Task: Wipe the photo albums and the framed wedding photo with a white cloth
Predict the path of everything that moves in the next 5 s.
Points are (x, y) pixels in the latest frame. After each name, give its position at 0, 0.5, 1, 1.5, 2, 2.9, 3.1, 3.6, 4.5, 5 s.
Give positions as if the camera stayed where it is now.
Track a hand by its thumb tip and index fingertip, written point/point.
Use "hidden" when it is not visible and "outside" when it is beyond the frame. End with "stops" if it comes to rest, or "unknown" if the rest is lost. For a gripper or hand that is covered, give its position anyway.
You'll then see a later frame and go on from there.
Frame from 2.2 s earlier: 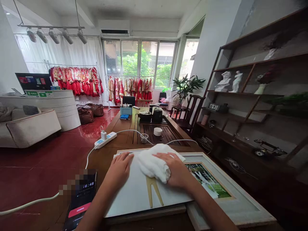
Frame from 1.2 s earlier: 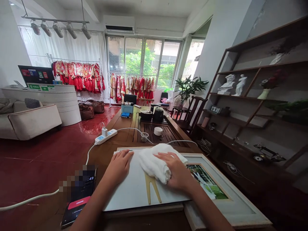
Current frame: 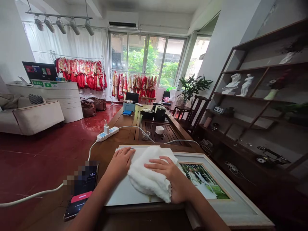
white cloth: (149, 173) (163, 159) (151, 171) (156, 165) (159, 161) (161, 161) (161, 161) (152, 172) (158, 165) (151, 174)
right hand: (162, 194)/(146, 172) (169, 173)/(158, 154) (160, 188)/(147, 166) (165, 179)/(153, 158) (164, 176)/(155, 157) (167, 176)/(156, 157) (167, 178)/(156, 158) (163, 190)/(149, 166) (164, 182)/(154, 160) (162, 194)/(148, 170)

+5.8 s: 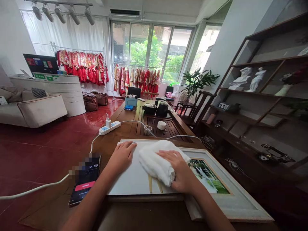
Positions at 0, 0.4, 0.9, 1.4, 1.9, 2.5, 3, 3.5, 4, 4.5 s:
white cloth: (159, 162) (158, 160) (153, 167) (167, 154) (148, 172) (154, 162) (157, 157) (150, 169) (164, 153) (151, 169)
right hand: (166, 179)/(154, 157) (165, 177)/(155, 156) (164, 185)/(150, 162) (173, 167)/(164, 149) (161, 193)/(143, 168) (158, 187)/(150, 155) (160, 176)/(153, 153) (161, 191)/(145, 169) (163, 167)/(160, 150) (157, 192)/(147, 168)

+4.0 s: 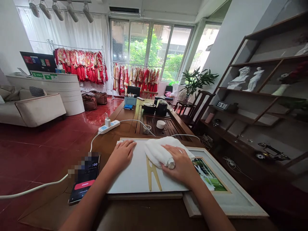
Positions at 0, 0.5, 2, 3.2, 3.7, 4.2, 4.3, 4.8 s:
white cloth: (163, 152) (150, 167) (149, 167) (164, 153) (149, 171) (164, 154) (162, 156) (158, 157)
right hand: (163, 165)/(160, 149) (156, 190)/(147, 167) (159, 191)/(146, 166) (163, 169)/(160, 149) (163, 196)/(146, 171) (166, 169)/(161, 150) (164, 175)/(157, 153) (162, 176)/(155, 154)

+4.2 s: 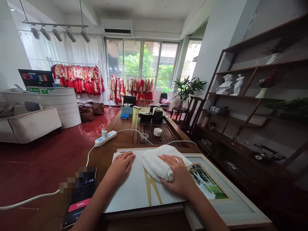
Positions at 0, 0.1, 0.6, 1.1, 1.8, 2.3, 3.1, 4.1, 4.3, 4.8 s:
white cloth: (161, 162) (158, 165) (155, 167) (150, 174) (148, 177) (161, 161) (162, 160) (158, 165) (146, 182) (162, 161)
right hand: (163, 179)/(157, 159) (161, 185)/(154, 163) (160, 187)/(152, 163) (160, 199)/(147, 172) (157, 201)/(145, 175) (160, 176)/(157, 158) (161, 175)/(158, 157) (159, 185)/(153, 163) (158, 210)/(142, 181) (161, 176)/(158, 157)

